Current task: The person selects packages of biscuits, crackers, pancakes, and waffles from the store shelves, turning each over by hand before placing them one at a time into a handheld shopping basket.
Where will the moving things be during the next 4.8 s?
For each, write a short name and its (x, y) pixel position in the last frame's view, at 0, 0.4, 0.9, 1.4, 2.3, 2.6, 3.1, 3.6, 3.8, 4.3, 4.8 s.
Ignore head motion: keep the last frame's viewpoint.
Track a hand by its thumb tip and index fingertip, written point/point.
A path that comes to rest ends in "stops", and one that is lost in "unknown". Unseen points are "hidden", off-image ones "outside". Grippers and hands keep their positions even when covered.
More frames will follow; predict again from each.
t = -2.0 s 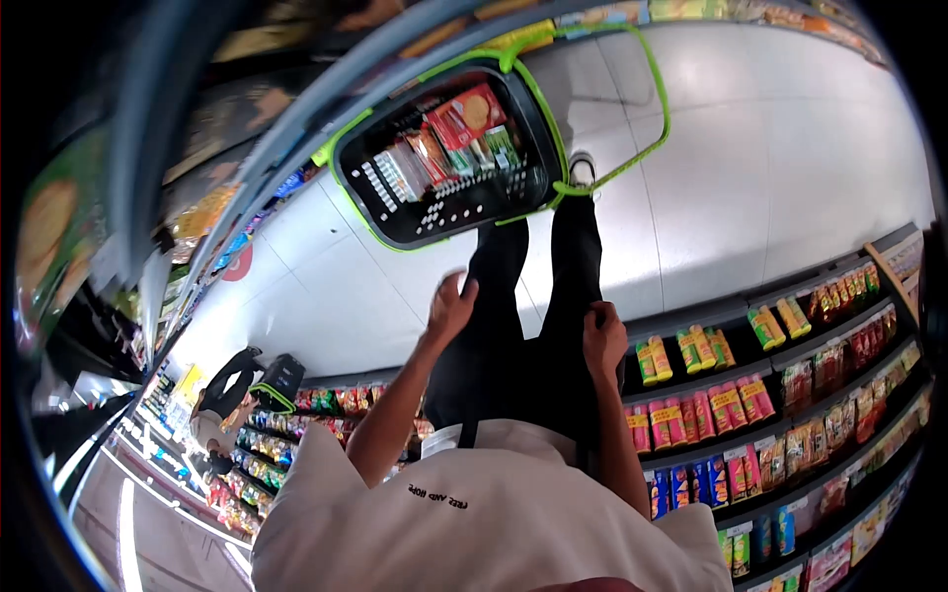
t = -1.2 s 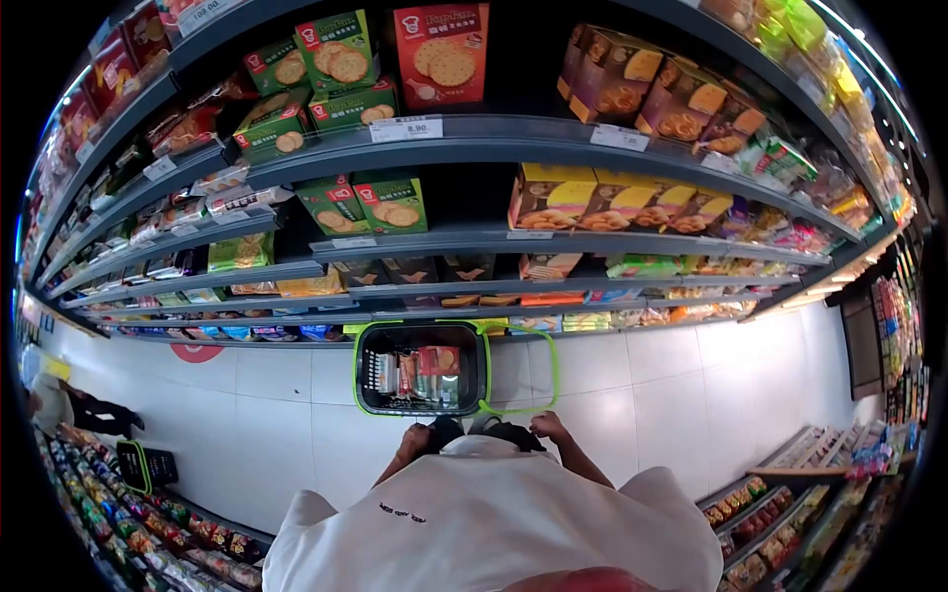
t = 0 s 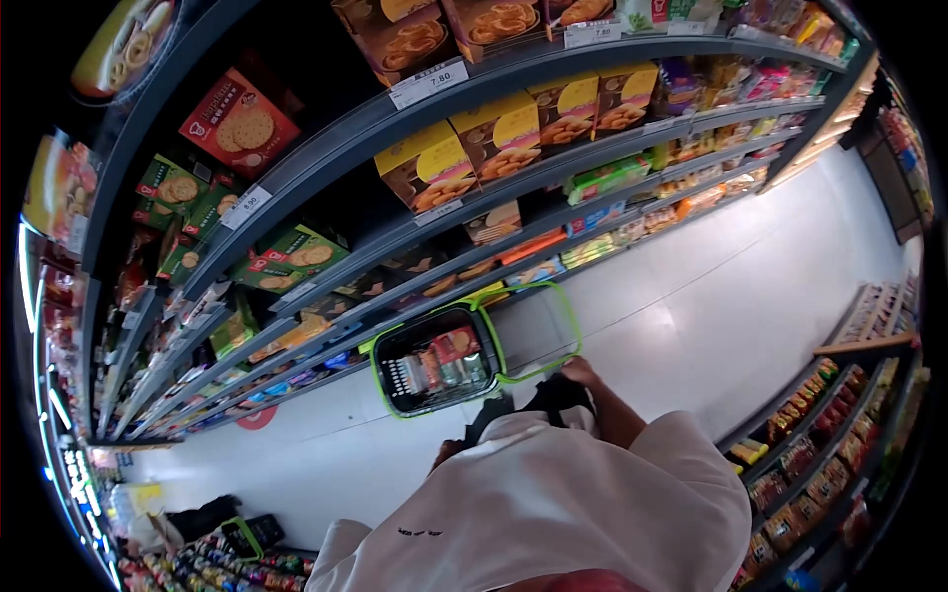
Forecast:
black shopping basket with green handle: (436, 360) (436, 360) (436, 360) (436, 360) (438, 357) (439, 359) (482, 344) (530, 326) (548, 318) (575, 314) (571, 312)
left hand: (466, 448)/(463, 448) (499, 438)/(495, 439) (513, 422)/(511, 425) (539, 450)/(519, 449) (562, 456)/(548, 462) (566, 451)/(556, 459) (558, 448)/(554, 455) (551, 451)/(550, 452) (547, 422)/(544, 421) (551, 242)/(547, 231) (490, 1)/outside
right hand: (560, 369)/(563, 371) (600, 369)/(603, 374) (597, 366)/(595, 368) (540, 377)/(537, 357) (531, 377)/(535, 370) (547, 365)/(556, 365) (588, 347)/(599, 342) (636, 334)/(643, 334) (650, 325)/(651, 327) (667, 330)/(665, 326) (678, 312)/(678, 308)

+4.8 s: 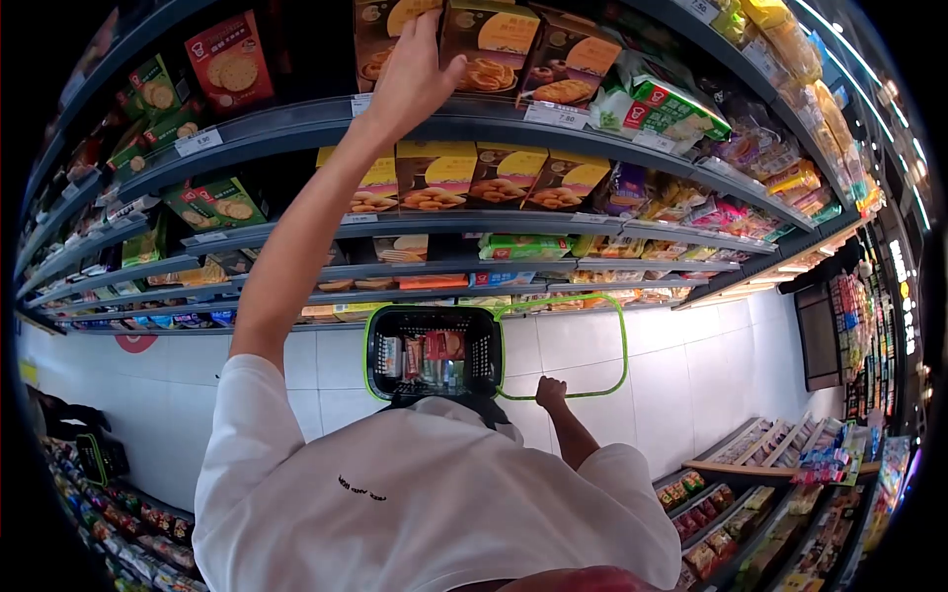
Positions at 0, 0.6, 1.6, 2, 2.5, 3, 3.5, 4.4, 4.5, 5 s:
brown and orange butterfly pastry box: (489, 47) (512, 56) (491, 277) (494, 276) (483, 274) (489, 275) (474, 348) (449, 359) (449, 355) (459, 349)
left hand: (467, 57)/(441, 20) (514, 56)/(490, 14) (486, 224)/(465, 222) (491, 262)/(476, 261) (470, 260)/(497, 261) (469, 253)/(485, 252) (465, 339)/(469, 342) (448, 361)/(434, 363) (454, 358)/(436, 361) (452, 353)/(436, 351)
right hand: (542, 390)/(544, 386) (538, 417)/(545, 416) (522, 309)/(514, 270) (533, 299)/(522, 282) (573, 326)/(528, 292) (571, 317)/(530, 292) (500, 340)/(496, 339) (487, 455)/(485, 455) stops

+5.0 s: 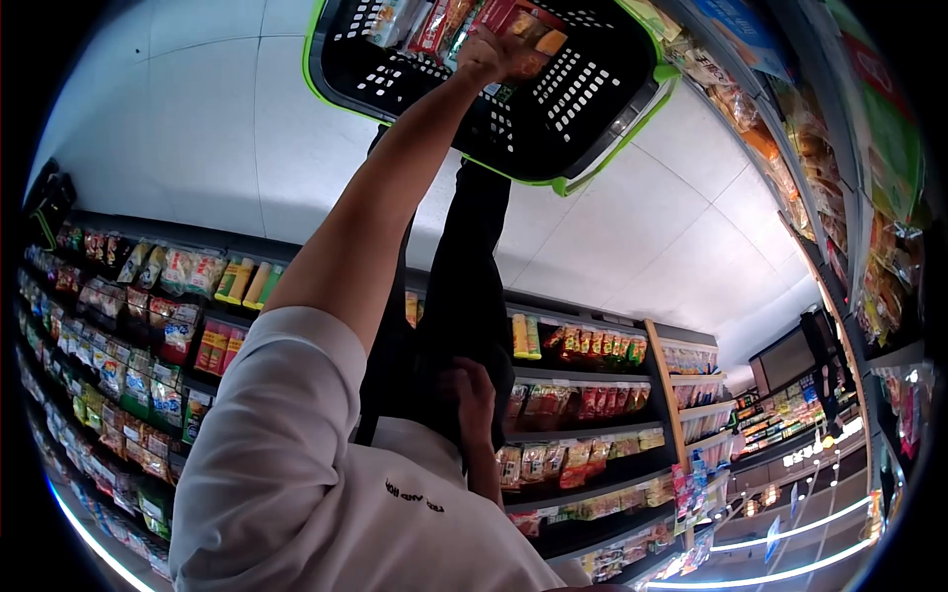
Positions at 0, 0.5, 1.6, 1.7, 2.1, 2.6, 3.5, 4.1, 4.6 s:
brown and orange butterfly pastry box: (530, 41) (547, 54) stops
brown and orange walnut biscuit box: hidden hidden hidden hidden hidden hidden hidden (556, 137) (537, 96)
left hand: (512, 48)/(481, 28) (441, 196)/(425, 179) unknown
right hand: (461, 371)/(456, 361) (491, 376)/(485, 362) (646, 414)/(644, 392) (675, 429)/(674, 404) unknown

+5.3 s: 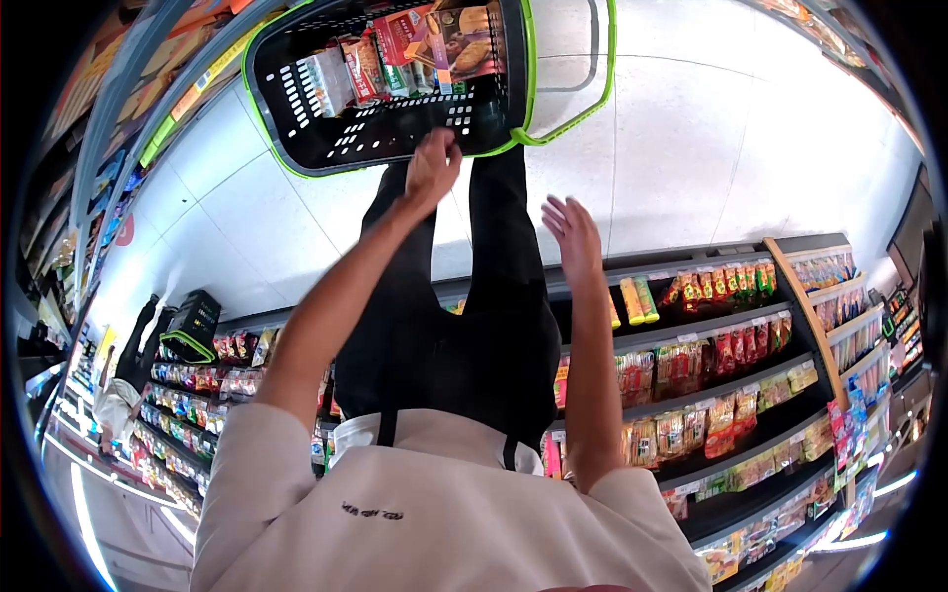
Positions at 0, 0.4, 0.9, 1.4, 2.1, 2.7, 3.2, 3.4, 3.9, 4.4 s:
black shopping basket with green handle: (388, 77) (393, 62) (403, 75) (347, 149) (344, 293) (429, 229) (495, 189) (561, 169) (708, 129) (769, 140)
left hand: (454, 150)/(448, 140) (414, 253)/(411, 246) (355, 358)/(357, 350) (316, 329)/(323, 326) (357, 287)/(362, 294) (464, 283)/(465, 288) (470, 258)/(470, 261) (461, 286)/(466, 288) unknown
right hand: (572, 203)/(561, 198) (567, 118)/(559, 117) (591, 158)/(591, 151) (688, 287)/(693, 291) (685, 503)/(688, 466) (830, 358)/(818, 350) (897, 312)/(887, 309) (921, 297)/(913, 296) unknown

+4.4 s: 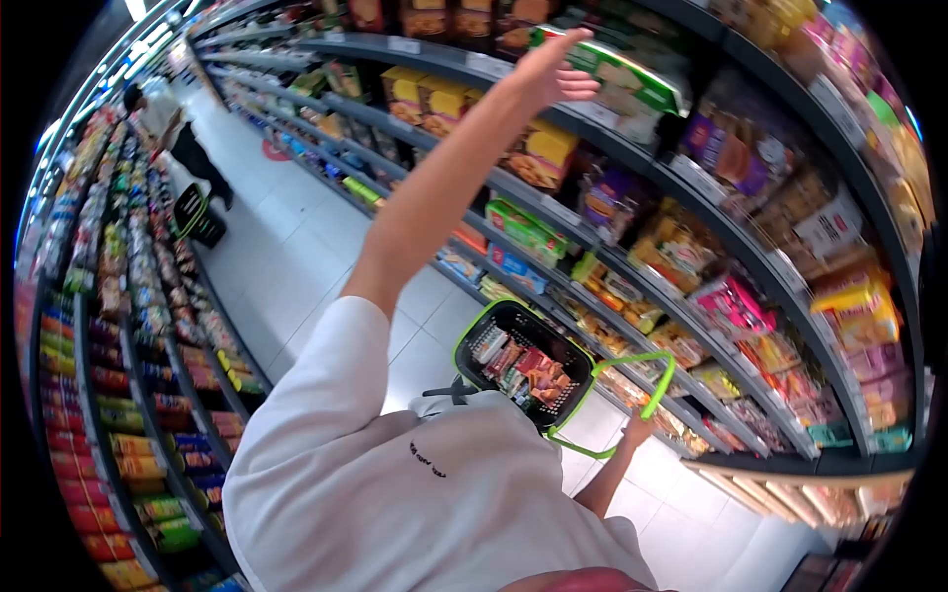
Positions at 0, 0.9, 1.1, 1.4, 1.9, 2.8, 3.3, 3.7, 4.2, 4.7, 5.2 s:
green and white Garden cracker pack: (615, 68) (616, 72) (610, 75) (592, 116) (589, 231) (588, 253) (555, 304) (511, 333) (502, 354) (505, 362) (508, 347)
left hand: (588, 41)/(565, 67) (575, 33)/(573, 42) (562, 32)/(557, 37) (552, 68)/(558, 77) (571, 203)/(574, 196) (574, 217)/(590, 208) (554, 273)/(560, 275) (515, 317)/(503, 310) (510, 347)/(496, 336) (514, 352)/(501, 343) (504, 346)/(498, 336)
right hand: (638, 409)/(640, 412) (652, 461)/(661, 470) (648, 456)/(661, 464) (644, 381)/(644, 380) (591, 289)/(609, 276) (604, 308)/(631, 293) (582, 315)/(593, 308) (550, 368)/(560, 369) (505, 452)/(507, 453) (486, 458)/(484, 458) (494, 455)/(492, 455)

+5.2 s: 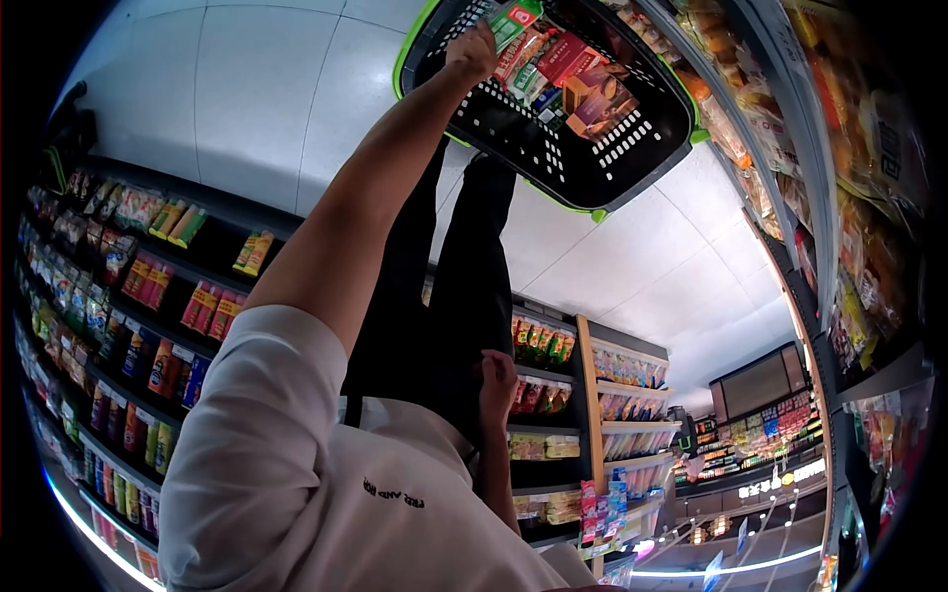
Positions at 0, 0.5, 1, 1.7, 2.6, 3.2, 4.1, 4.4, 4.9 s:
green and white Garden cracker pack: (507, 33) (503, 71) stops
left hand: (494, 47)/(478, 24) (455, 135)/(458, 116) (416, 149)/(407, 142) unknown
right hand: (488, 359)/(485, 354) (499, 364)/(495, 357) (654, 420)/(672, 407) (716, 511)/(737, 488) unknown

